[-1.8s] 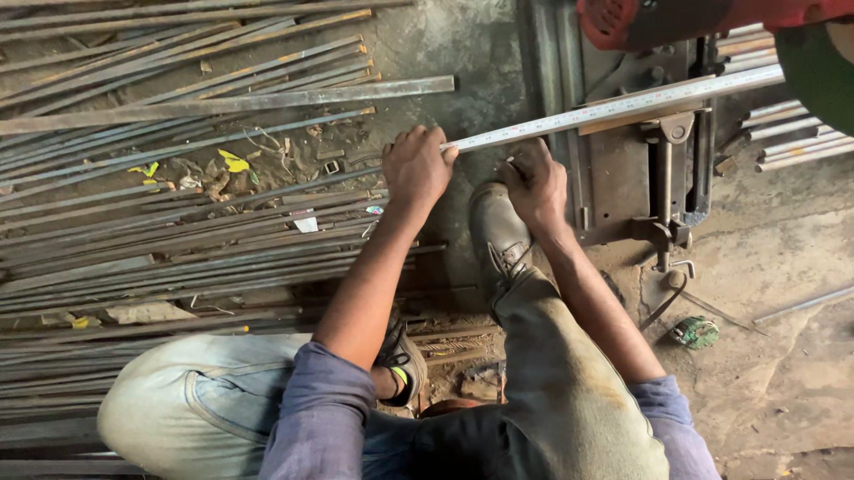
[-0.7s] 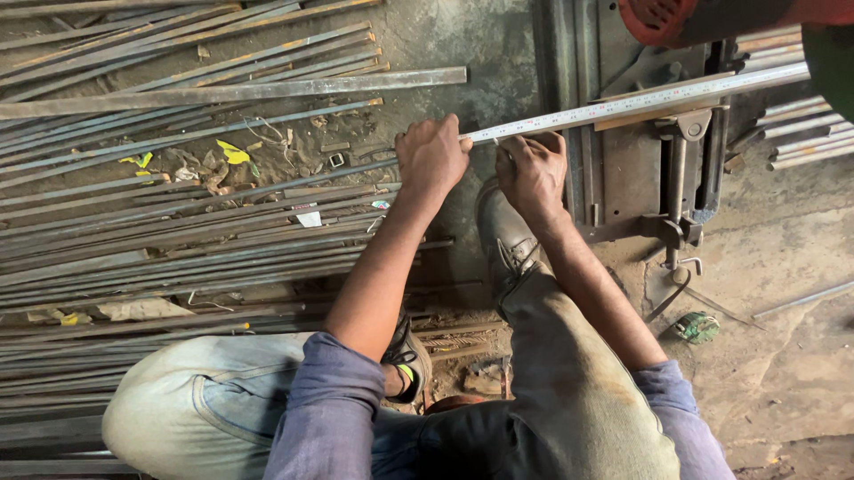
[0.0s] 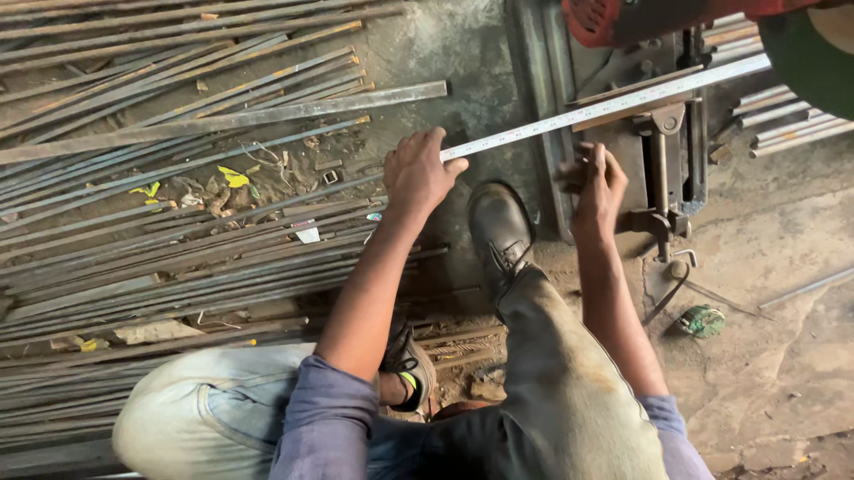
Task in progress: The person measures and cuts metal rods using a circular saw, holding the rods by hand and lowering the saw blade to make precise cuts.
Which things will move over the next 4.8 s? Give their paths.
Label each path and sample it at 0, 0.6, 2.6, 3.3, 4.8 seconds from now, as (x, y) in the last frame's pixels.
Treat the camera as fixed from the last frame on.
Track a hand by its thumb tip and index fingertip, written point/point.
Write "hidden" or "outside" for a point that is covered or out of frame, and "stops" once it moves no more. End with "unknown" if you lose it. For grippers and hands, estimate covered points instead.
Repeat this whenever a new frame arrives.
white tape measure: (443, 156) (450, 192) (503, 109) stops
red circular chop saw: (694, 19) (694, 19) (694, 19) (814, 12) (785, 73)
long thin metal rod: (347, 185) (347, 185) (489, 99) (439, 105) (464, 98)
small white chalk stick: (552, 162) (622, 173) stops
left hand: (465, 163)/(444, 141) (475, 213)/(457, 185) (444, 104)/(424, 111) (400, 113)/(386, 104) (426, 104)/(407, 100)
right hand: (604, 149)/(585, 147) (741, 146)/(699, 150) outside outside outside

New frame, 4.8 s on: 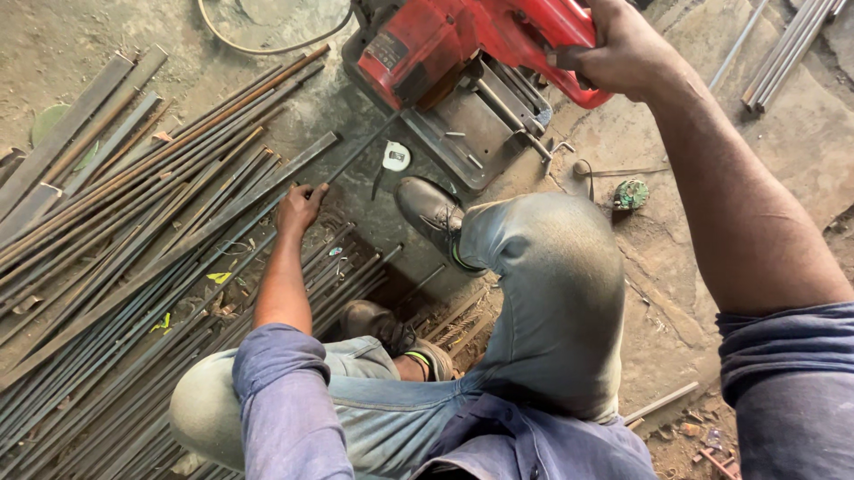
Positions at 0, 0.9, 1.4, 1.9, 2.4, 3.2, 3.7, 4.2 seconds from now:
red circular chop saw: (467, 33) (474, 30) (471, 9) (472, 7) (465, 6) outside hidden hidden
long thin metal rod: (344, 164) (341, 171) (337, 174) (335, 174) (329, 181) (337, 193) (384, 214) (383, 250)
left hand: (326, 187)/(314, 194) (325, 187)/(323, 199) (321, 185)/(318, 198) (320, 184)/(316, 201) (317, 187)/(315, 201) (324, 208)/(316, 216) (366, 233)/(356, 250) (362, 268)/(343, 280)
right hand: (552, 60)/(558, 7) (559, 64)/outside (554, 71)/outside (553, 83)/outside (554, 95)/(555, 13) (571, 2)/outside (433, 163)/(423, 152) (436, 220)/(428, 213)

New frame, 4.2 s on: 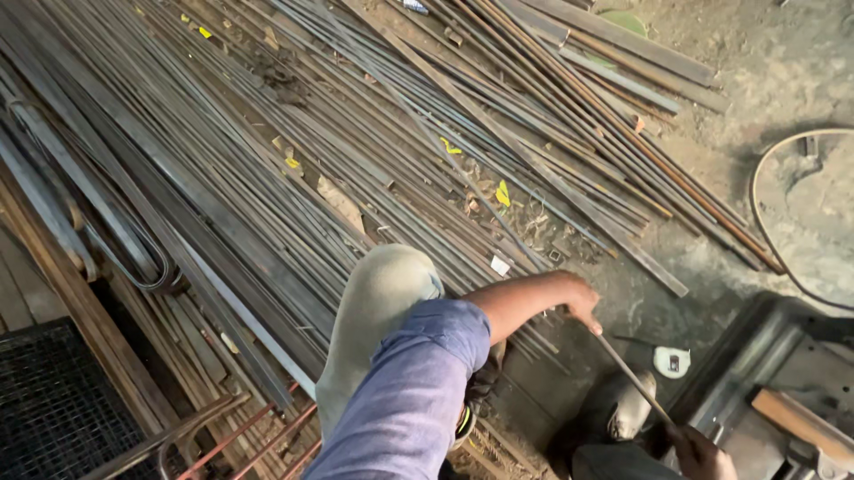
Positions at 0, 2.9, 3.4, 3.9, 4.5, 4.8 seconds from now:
left hand: (597, 336)/(573, 311) outside unknown
right hand: (666, 425)/(668, 413) outside outside outside outside (733, 436)/(742, 412)

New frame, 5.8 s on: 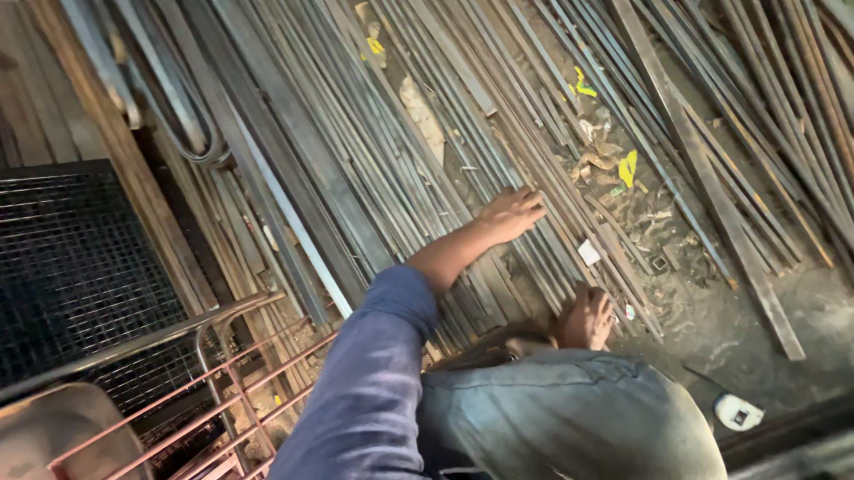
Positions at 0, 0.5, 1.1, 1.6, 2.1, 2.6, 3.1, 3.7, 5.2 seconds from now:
long thin metal rod: hidden hidden (568, 232) (552, 253) (628, 285) (610, 268) (646, 330) (650, 348) (729, 383)
left hand: (529, 230)/(535, 210) (523, 235)/(535, 216) (560, 232)/(557, 209) (544, 240)/(543, 214) (571, 197)/(565, 171) (591, 236)/(582, 213) (586, 219)/(573, 200) (611, 263)/(594, 248) (715, 377)/(745, 378)
right hand: (567, 304)/(583, 286) (567, 301)/(582, 287) (604, 294)/(611, 296) (589, 301)/(600, 306) (728, 434)/(741, 443) (696, 469)/(733, 437) (709, 434)/(723, 441) (707, 444)/(721, 436) outside

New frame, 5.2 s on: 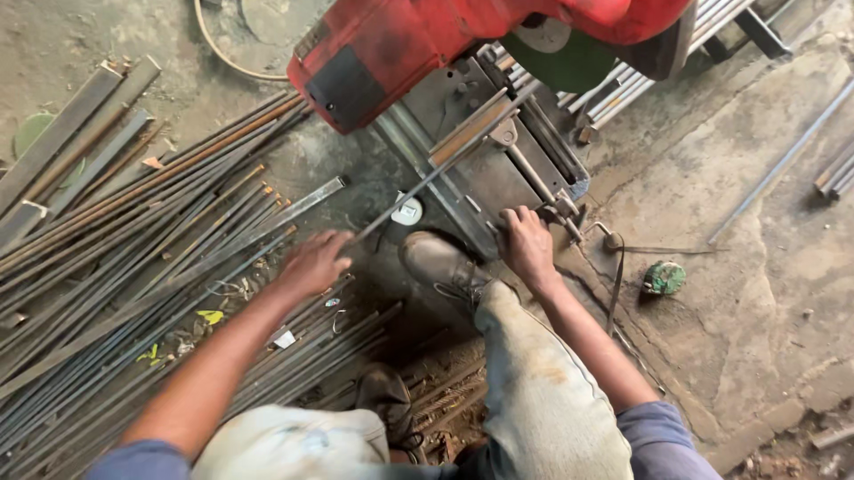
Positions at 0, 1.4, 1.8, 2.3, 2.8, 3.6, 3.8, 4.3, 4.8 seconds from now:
white tape measure: (407, 211) (413, 252) (414, 262) (327, 309) (438, 243) (402, 224) (422, 210) (405, 202) (372, 198)
long thin metal rod: (374, 224) (408, 189) stops
left hand: (355, 264)/(353, 233) (409, 232)/(411, 228) (432, 263)/(420, 227) (347, 298)/(334, 291) (458, 236)/(435, 229) (414, 213)/(403, 215) (434, 199)/(423, 204) (416, 194)/(403, 195) (388, 191)/(372, 196)
right hand: (499, 235)/(503, 216) (433, 229)/(430, 234) (513, 180)/(508, 194) (616, 146)/(604, 139) (518, 176)/(511, 192) outside outside (634, 10)/outside (529, 132)/(524, 119)

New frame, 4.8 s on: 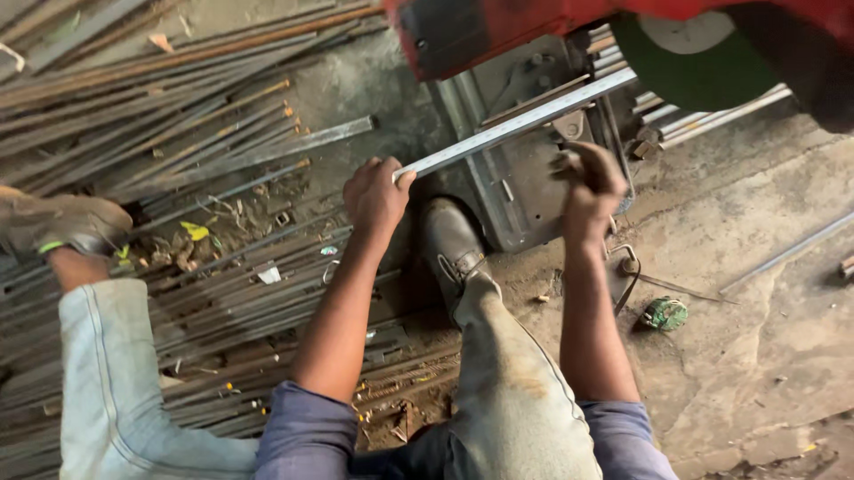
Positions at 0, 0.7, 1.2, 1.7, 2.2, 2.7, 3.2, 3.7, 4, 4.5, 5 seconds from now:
white tape measure: (396, 176) (393, 179) (395, 178) (397, 180) (395, 181) (416, 218) (455, 239) (512, 232) (524, 216) (534, 232) (534, 232)
red circular chop saw: (574, 24) (574, 24) (574, 24) (574, 24) (574, 24) (574, 24) (574, 24) (574, 24) (574, 24) (574, 24) (546, 31)
long thin metal rod: (320, 220) (320, 220) (320, 220) (320, 220) (320, 220) (320, 220) (320, 220) (320, 220) (320, 220) (364, 181) (365, 177)
small white chalk stick: hidden (464, 163) (472, 158) (467, 156) (483, 168) (500, 180) (517, 192) stops
left hand: (414, 173)/(397, 174) (410, 178)/(393, 176) (411, 179)/(394, 177) (413, 180)/(395, 178) (413, 180)/(396, 180) (443, 217)/(425, 205) (482, 236)/(459, 213) (471, 220)/(451, 181) (273, 244)/(265, 238) (273, 222)/(253, 216) (333, 189)/(317, 190)
right hand: (576, 157)/(576, 143) (480, 169)/(474, 153) (478, 161)/(475, 149) (473, 162)/(472, 151) (511, 180)/(517, 173) (590, 156)/(564, 144) (605, 193)/(575, 197) (517, 223)/(513, 211) (520, 221)/(531, 200) outside (725, 79)/(764, 84)

